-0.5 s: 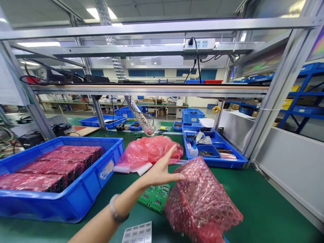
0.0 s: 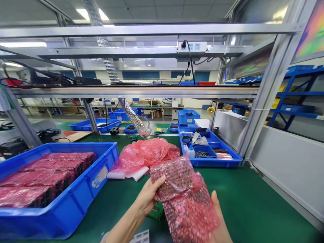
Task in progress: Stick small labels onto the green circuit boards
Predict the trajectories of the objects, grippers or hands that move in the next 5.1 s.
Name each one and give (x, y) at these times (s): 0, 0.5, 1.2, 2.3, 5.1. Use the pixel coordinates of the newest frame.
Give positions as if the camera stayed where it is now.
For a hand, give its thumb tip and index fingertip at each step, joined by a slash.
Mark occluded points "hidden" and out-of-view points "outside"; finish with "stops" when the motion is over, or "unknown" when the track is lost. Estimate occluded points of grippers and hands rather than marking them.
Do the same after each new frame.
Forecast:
pink bubble wrap: (183, 199) (172, 194) (173, 187) (183, 196) (201, 200)
stack of green circuit boards: (177, 186) (165, 178) (162, 173) (182, 197) (180, 199)
left hand: (168, 175)/(168, 172) (157, 178)/(161, 176) (153, 171)/(153, 167) (175, 186)/(175, 194) (177, 204)/(173, 187)
right hand: (199, 193)/(184, 201) (179, 225)/outside (196, 196)/(194, 184) (183, 197)/(184, 183) (189, 219)/(185, 195)

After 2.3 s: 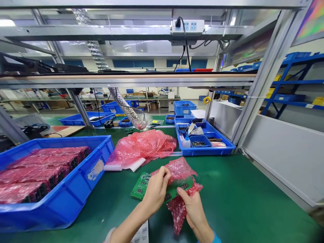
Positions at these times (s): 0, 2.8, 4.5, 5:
pink bubble wrap: (178, 184) (195, 186) (129, 192) (119, 194)
stack of green circuit boards: (177, 184) (174, 186) (122, 195) (117, 194)
left hand: (170, 174)/(170, 182) (172, 191)/(168, 175) (116, 180)/(138, 177) unknown
right hand: (178, 185)/(179, 171) (183, 204)/(180, 182) (137, 178)/(125, 180) (128, 182)/(120, 187)

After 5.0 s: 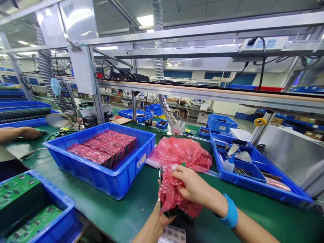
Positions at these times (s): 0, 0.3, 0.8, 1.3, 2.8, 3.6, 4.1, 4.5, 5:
pink bubble wrap: (175, 192) (176, 189) (181, 188) (191, 193) (186, 151) stops
stack of green circuit boards: (169, 191) (165, 189) (169, 188) (161, 181) (185, 179) (188, 192) (193, 197) (191, 200) (191, 200)
sheet of small labels: (173, 236) (173, 236) (173, 236) (173, 236) (173, 236) (173, 236) (173, 236) (173, 236) outside
green circuit board: hidden hidden hidden hidden hidden (189, 192) (192, 195) (191, 195) (205, 185)
right hand: (182, 185)/(177, 187) (184, 183)/(180, 184) (181, 186)/(173, 182) (186, 179)/(181, 171) (195, 171)/(195, 161) (200, 195)/(205, 192) (206, 199)/(210, 196) (188, 206)/(188, 202) (203, 164)/(200, 167)

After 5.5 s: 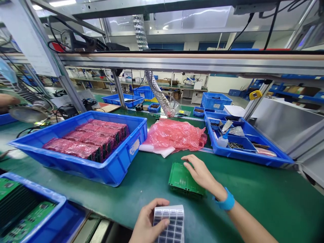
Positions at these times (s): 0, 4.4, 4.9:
right hand: (185, 164)/(181, 163) (192, 168)/(190, 163) (184, 192)/(181, 161)

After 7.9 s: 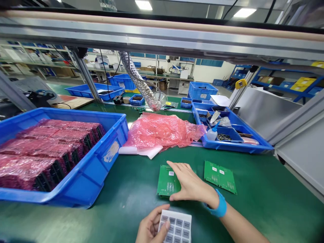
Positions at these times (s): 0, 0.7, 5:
sheet of small labels: (175, 228) (176, 236) hidden
green circuit board: (174, 181) (223, 177) (223, 177)
left hand: (169, 220)/(169, 204) (173, 228)/(171, 211) unknown
right hand: (172, 202)/(167, 162) (190, 186)/(188, 177) (182, 171)/(181, 169)

